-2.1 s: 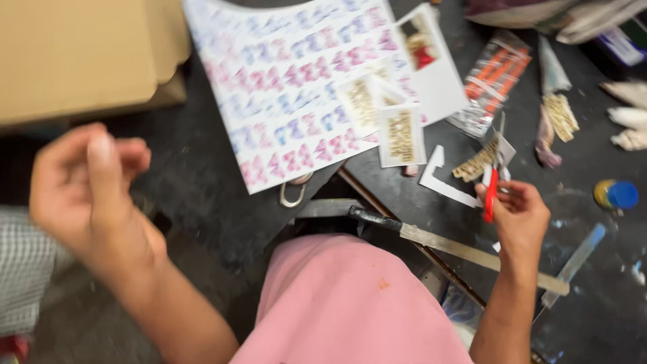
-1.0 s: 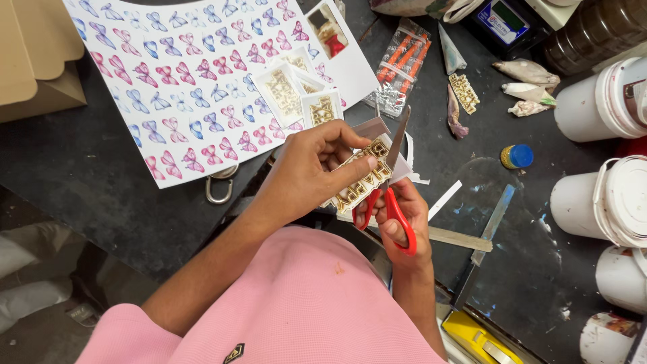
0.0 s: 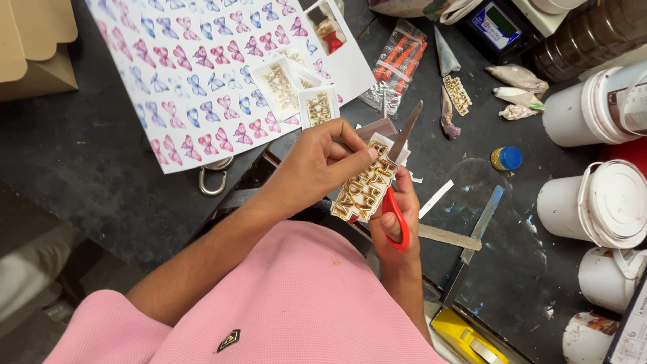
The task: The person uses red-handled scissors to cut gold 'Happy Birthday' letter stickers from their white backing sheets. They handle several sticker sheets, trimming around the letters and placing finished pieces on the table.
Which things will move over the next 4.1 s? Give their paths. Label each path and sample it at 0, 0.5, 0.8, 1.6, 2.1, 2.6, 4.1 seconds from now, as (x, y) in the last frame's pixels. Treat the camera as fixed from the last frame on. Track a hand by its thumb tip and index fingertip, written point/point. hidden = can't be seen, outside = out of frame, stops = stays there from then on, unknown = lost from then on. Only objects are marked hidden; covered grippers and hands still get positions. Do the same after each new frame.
red-handled scissors: (389, 185) (396, 192) (397, 197) (390, 198) (385, 195) (361, 196) (261, 202)
gold Happy Birthday sticker cutout: (365, 182) (378, 193) (380, 196) (369, 188) (350, 190) (324, 189) (198, 178)
left hand: (370, 155)/(361, 157) (378, 164)/(373, 167) (382, 164)/(375, 167) (380, 162)/(376, 163) (363, 163)/(362, 159) (338, 167)/(340, 160) (203, 187)/(213, 153)
right hand: (389, 220)/(384, 162) (393, 233)/(388, 159) (394, 235)/(393, 163) (379, 234)/(401, 173) (379, 237)/(398, 164) (346, 235)/(375, 168) (244, 241)/(279, 168)

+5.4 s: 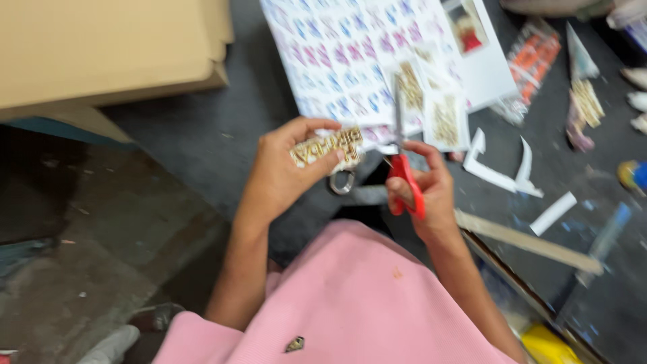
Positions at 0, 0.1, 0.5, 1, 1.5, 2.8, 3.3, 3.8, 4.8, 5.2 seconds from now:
red-handled scissors: (401, 162) (417, 146) (403, 153) (392, 171) (400, 175) (456, 148) (438, 150) (432, 147) (597, 131) (539, 157)
gold Happy Birthday sticker cutout: (328, 148) (317, 152) (320, 160) (359, 164) (372, 162) (333, 160) (357, 141) (390, 152) (572, 99) (572, 99)
white card with gold Happy Birthday lettering: (446, 119) (446, 119) (446, 119) (446, 119) (446, 119) (446, 119) (446, 119) (446, 119) (446, 119) (425, 104)
left hand: (340, 153)/(339, 129) (330, 154)/(325, 132) (331, 163)/(328, 136) (356, 172)/(357, 151) (366, 169)/(367, 150) (327, 134)/(317, 133) (336, 118)/(325, 122) (365, 137)/(354, 131) (401, 131)/(379, 100) (404, 128)/(383, 84)
right hand: (391, 179)/(405, 146) (405, 162)/(417, 134) (415, 189)/(386, 157) (416, 198)/(379, 178) (419, 202)/(383, 181) (460, 168)/(436, 149) (421, 173)/(418, 150) (399, 172)/(410, 141) (591, 115)/(608, 120) (523, 154)/(533, 152)

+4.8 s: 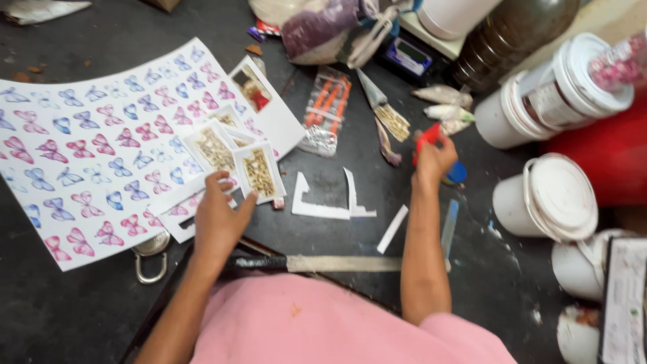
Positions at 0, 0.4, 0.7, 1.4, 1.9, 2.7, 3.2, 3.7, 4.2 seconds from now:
red-handled scissors: (429, 140) (386, 179) (341, 187) (288, 211) (249, 237) (266, 233) (267, 242) (264, 242) (267, 236)
white card with gold Happy Birthday lettering: (259, 173) (250, 174) (254, 176) (206, 178) (181, 188) (191, 186) (194, 191) (195, 190) (194, 183)
left hand: (256, 197)/(224, 175) (260, 193)/(220, 160) (260, 195)/(225, 160) (190, 183)/(196, 182) (183, 208)/(165, 185) (221, 216)/(170, 176) (224, 224)/(185, 183) (220, 222)/(184, 184) (223, 216)/(162, 172)
right hand: (418, 129)/(432, 129) (371, 181)/(381, 176) (324, 200)/(333, 186) (285, 240)/(274, 213) (258, 269)/(243, 240) (270, 269)/(252, 236) (280, 277)/(255, 244) (273, 276)/(253, 243) (268, 268)/(256, 236)

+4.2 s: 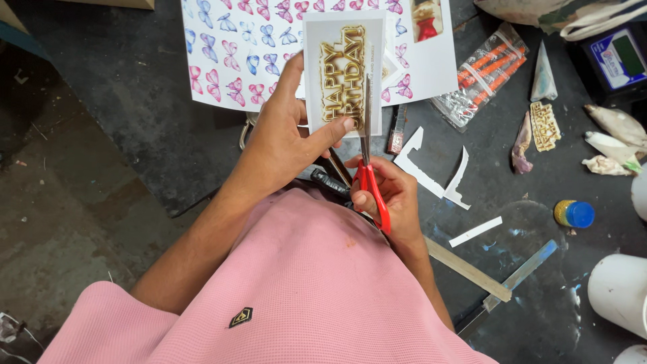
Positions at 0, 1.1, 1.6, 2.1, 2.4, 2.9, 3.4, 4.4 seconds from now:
red-handled scissors: (366, 167) (375, 171) (374, 167) (372, 167) (376, 165) (388, 164) (390, 156) (399, 139)
white card with gold Happy Birthday lettering: (344, 76) (368, 82) (368, 78) (366, 77) (373, 78) (388, 87) (386, 83) (381, 83)
left hand: (347, 124)/(315, 52) (363, 130)/(324, 37) (362, 127)/(325, 32) (361, 118)/(324, 28) (370, 110)/(336, 22) (382, 122)/(355, 35) (385, 114)/(358, 32) (391, 107)/(376, 72)
right hand: (355, 195)/(352, 163) (370, 202)/(359, 168) (360, 196)/(360, 164) (356, 195)/(357, 162) (360, 194)/(361, 163) (382, 195)/(366, 165) (387, 182)/(368, 159) (391, 158)/(374, 131)

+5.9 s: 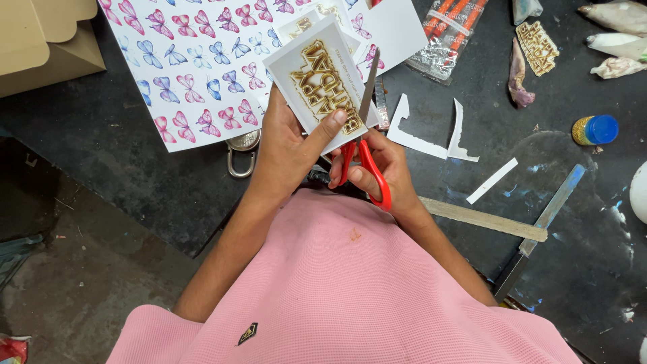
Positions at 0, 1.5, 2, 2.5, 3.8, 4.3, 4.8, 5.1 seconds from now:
red-handled scissors: (360, 139) (360, 140) (362, 136) (357, 144) (353, 149) (339, 159) (339, 153) (343, 151)
left hand: (340, 112)/(317, 78) (341, 117)/(320, 80) (346, 114)/(343, 109) (328, 113)/(293, 65) (329, 119)/(283, 36) (312, 127)/(295, 36) (322, 126)/(297, 33) (323, 122)/(286, 40)
right hand: (351, 171)/(337, 141) (367, 172)/(337, 144) (362, 164)/(336, 135) (354, 173)/(338, 144) (352, 180)/(335, 150) (338, 195)/(325, 164) (344, 186)/(326, 158) (348, 182)/(338, 143)

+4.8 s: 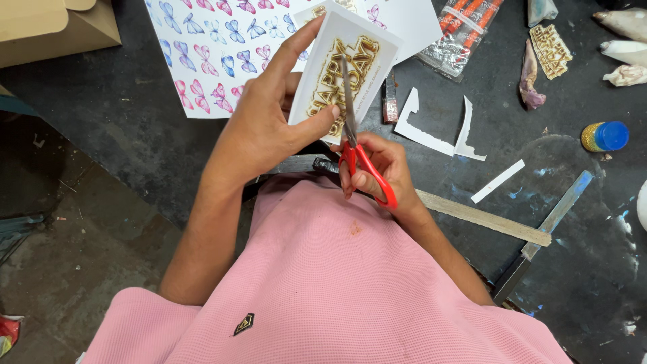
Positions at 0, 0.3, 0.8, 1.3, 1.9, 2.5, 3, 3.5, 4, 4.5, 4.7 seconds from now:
red-handled scissors: (352, 144) (356, 142) (365, 137) (367, 135) (364, 138) (364, 139) (372, 138) (372, 135) (366, 139) (383, 135) (383, 132)
white card with gold Happy Birthday lettering: (345, 78) (344, 77) (335, 77) (334, 80) (330, 81) (331, 81) (338, 85) (338, 84) (336, 86) (351, 78) (352, 74)
left hand: (337, 114)/(319, 16) (339, 111)/(308, 23) (347, 106)/(320, 59) (349, 109)/(327, 65) (343, 112)/(323, 55) (339, 98)/(328, 54) (350, 98)/(339, 69) (347, 96)/(337, 71) (344, 100)/(336, 67) (299, 72)/outside (349, 128)/(304, 40)
right hand: (355, 178)/(338, 149) (360, 174)/(350, 135) (370, 168)/(363, 111) (369, 166)/(366, 108) (361, 170)/(369, 112) (360, 170)/(368, 111) (378, 166)/(369, 107) (373, 164)/(372, 106) (365, 168)/(373, 110) (387, 162)/(382, 105) (386, 157)/(383, 106)

